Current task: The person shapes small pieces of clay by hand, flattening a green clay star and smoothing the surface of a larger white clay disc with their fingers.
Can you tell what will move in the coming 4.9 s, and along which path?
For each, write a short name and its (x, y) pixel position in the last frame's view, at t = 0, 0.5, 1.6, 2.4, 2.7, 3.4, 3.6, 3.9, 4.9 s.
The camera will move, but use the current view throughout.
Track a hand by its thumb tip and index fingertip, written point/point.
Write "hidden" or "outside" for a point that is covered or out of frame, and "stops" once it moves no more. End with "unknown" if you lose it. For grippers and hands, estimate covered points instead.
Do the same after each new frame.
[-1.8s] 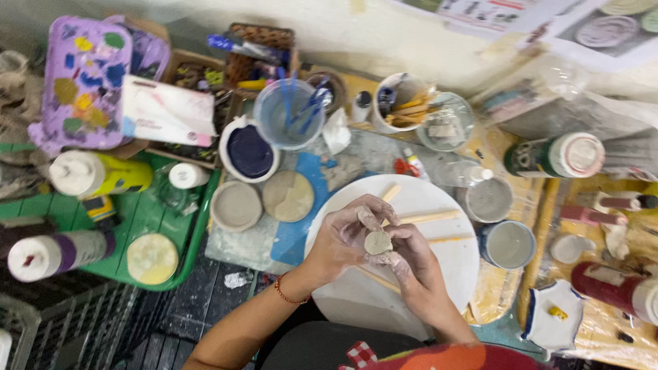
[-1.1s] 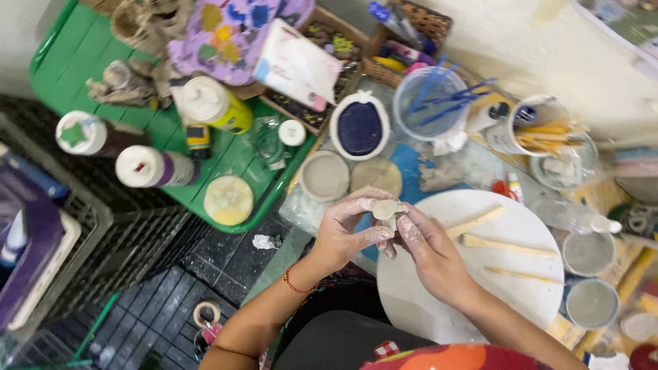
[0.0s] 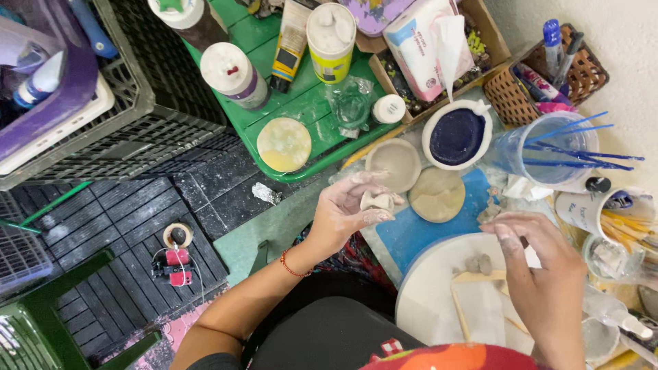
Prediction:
small flared clay tube: (376, 201) (383, 224) (368, 222) (385, 237) (387, 244) (385, 235) (384, 236) (388, 235) (391, 232)
left hand: (382, 218)/(384, 179) (388, 241)/(392, 217) (373, 242)/(380, 211) (379, 256)/(389, 228) (383, 258)/(391, 234) (390, 241)/(383, 216) (392, 246)/(384, 219) (389, 245)/(386, 217) (397, 243)/(393, 211)
right hand: (501, 230)/(496, 228) (394, 251)/(406, 231) (400, 242)/(415, 204) (380, 255)/(393, 182) (376, 262)/(388, 179) (391, 253)/(407, 178) (393, 241)/(414, 173) (386, 254)/(408, 180) (405, 221)/(415, 173)

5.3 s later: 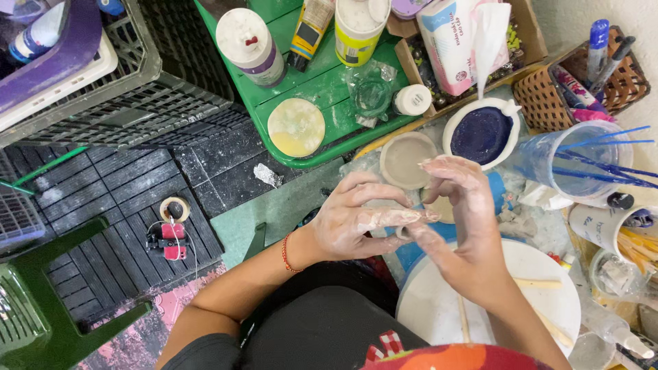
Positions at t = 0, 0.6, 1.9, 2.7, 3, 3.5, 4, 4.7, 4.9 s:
small flared clay tube: (404, 232) (406, 230) (409, 228) (408, 218) (412, 210) (422, 205) (410, 214) (417, 210) (419, 208)
left hand: (409, 236)/(411, 215) (408, 235)/(420, 215) (409, 237)/(426, 208) (407, 221)/(421, 200) (413, 233)/(420, 184) (409, 211)/(429, 184) (416, 238)/(443, 182) (418, 213)/(444, 196) (421, 225)/(437, 181)
right hand: (410, 227)/(431, 168) (423, 236)/(423, 189) (424, 240)/(426, 189) (415, 236)/(413, 215) (416, 234)/(426, 214) (417, 248)/(427, 210) (414, 251)/(423, 220) (425, 267)/(433, 219) (449, 269)/(470, 232)

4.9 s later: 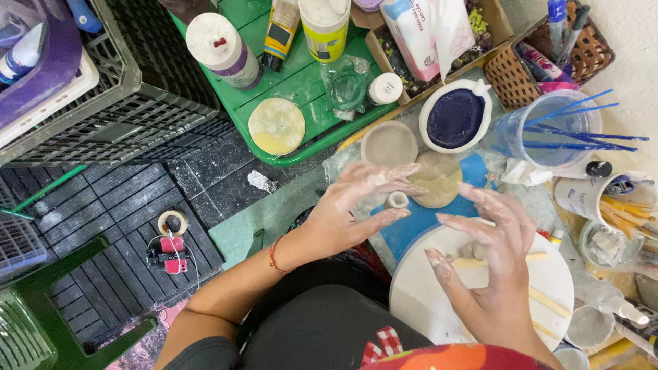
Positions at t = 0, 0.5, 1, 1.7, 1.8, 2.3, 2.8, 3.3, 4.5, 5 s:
small flared clay tube: (397, 200) (403, 206) (417, 228) (428, 251) (431, 254) (424, 245) (440, 262) (524, 277) (585, 288) (585, 288)
small grey clay lump: (473, 250) (473, 250) (473, 250) (473, 250) (473, 250) (473, 250) (473, 250) (473, 250) (485, 250) (486, 266)
left hand: (401, 217)/(410, 172) (400, 194)/(434, 176) (414, 229)/(444, 196) (425, 197)/(474, 209) (428, 199)/(477, 215) (420, 181)/(484, 213) (415, 183)/(478, 199) (442, 223)/(464, 207) (469, 262)/(501, 238) (471, 271)/(490, 253)
right hand: (431, 257)/(445, 218) (414, 251)/(450, 205) (437, 249)/(440, 215) (417, 268)/(440, 251) (416, 267)/(442, 248) (428, 263)/(445, 242) (428, 266)/(443, 251) (524, 283)/(556, 277) (527, 292)/(592, 286) (459, 292)/(501, 280)

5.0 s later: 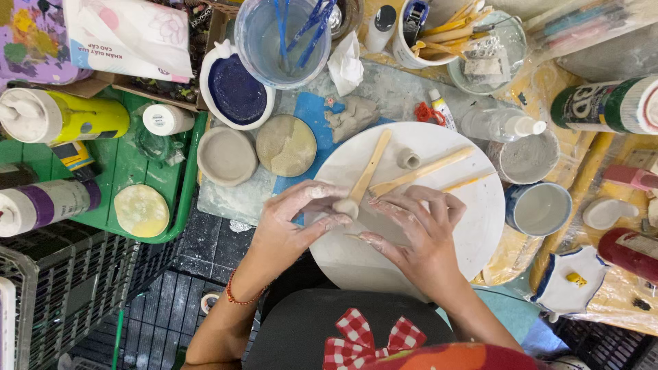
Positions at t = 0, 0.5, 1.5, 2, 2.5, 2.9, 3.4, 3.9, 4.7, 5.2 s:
small grey clay lump: (345, 209) (348, 220) (366, 221) stops
thin pointed wooden modelling tool: (387, 253) (387, 253) (375, 242) (404, 251) (402, 252) (417, 259) stops
left hand: (342, 223)/(343, 194) (338, 226)/(344, 210) (334, 238)/(329, 223) (372, 269)/(371, 258) (377, 251)/(396, 244) (379, 238)/(428, 238) (404, 259)/(417, 254) (404, 247)/(411, 236) (395, 254)/(406, 243) (390, 270)/(402, 258)
right hand: (365, 239)/(375, 204) (353, 243)/(363, 211) (382, 256)/(381, 233) (389, 271)/(395, 269) (400, 240)/(412, 231) (439, 228)/(449, 229) (411, 256)/(415, 238) (405, 253)/(411, 219) (408, 261)/(412, 232) (399, 284)/(416, 263)

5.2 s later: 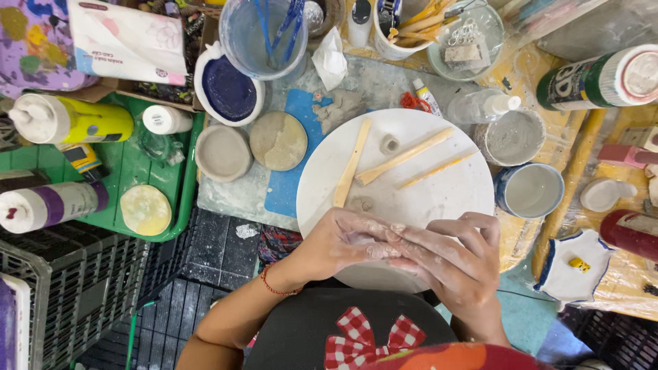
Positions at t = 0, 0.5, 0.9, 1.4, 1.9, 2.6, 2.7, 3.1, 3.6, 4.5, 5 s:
left hand: (384, 253)/(396, 242) (374, 269)/(380, 262) (378, 263)/(394, 255) (386, 265)/(388, 247) (375, 266)/(384, 241) (355, 252)/(376, 244) (350, 249)/(373, 243) (357, 244)/(374, 246) (366, 245)/(380, 233) (365, 227)/(387, 225) (391, 182)/(383, 135)
right hand: (391, 264)/(405, 241) (378, 291)/(376, 260) (386, 277)/(398, 258) (393, 259)/(399, 241) (393, 247)/(402, 233) (387, 241)/(396, 239) (387, 241)/(395, 240) (366, 252)/(375, 237) (375, 249)/(380, 238) (384, 238)/(386, 223) (398, 232)/(403, 220)

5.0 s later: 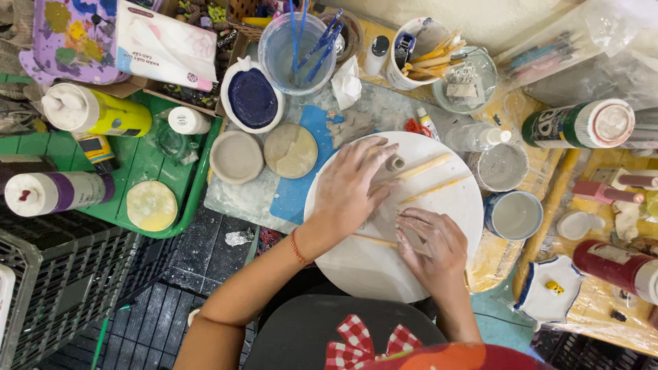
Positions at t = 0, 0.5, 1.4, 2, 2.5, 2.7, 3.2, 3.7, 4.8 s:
small flared clay tube: (395, 163) (357, 174) outside (39, 220) outside outside outside outside hidden
left hand: (398, 186)/(397, 144) (355, 194)/(348, 168) (25, 241)/outside (61, 229)/(18, 212) (21, 246)/outside (194, 228)/(189, 223) (369, 223)/(367, 213) (340, 192)/(372, 181) (325, 204)/(335, 182)
right hand: (398, 232)/(406, 220) (394, 232)/(395, 226) (201, 249)/(197, 240) (219, 238)/(210, 227) (229, 246)/(219, 233) (307, 215)/(304, 206) (409, 196)/(400, 184) (387, 212)/(390, 204) (339, 226)/(371, 209)

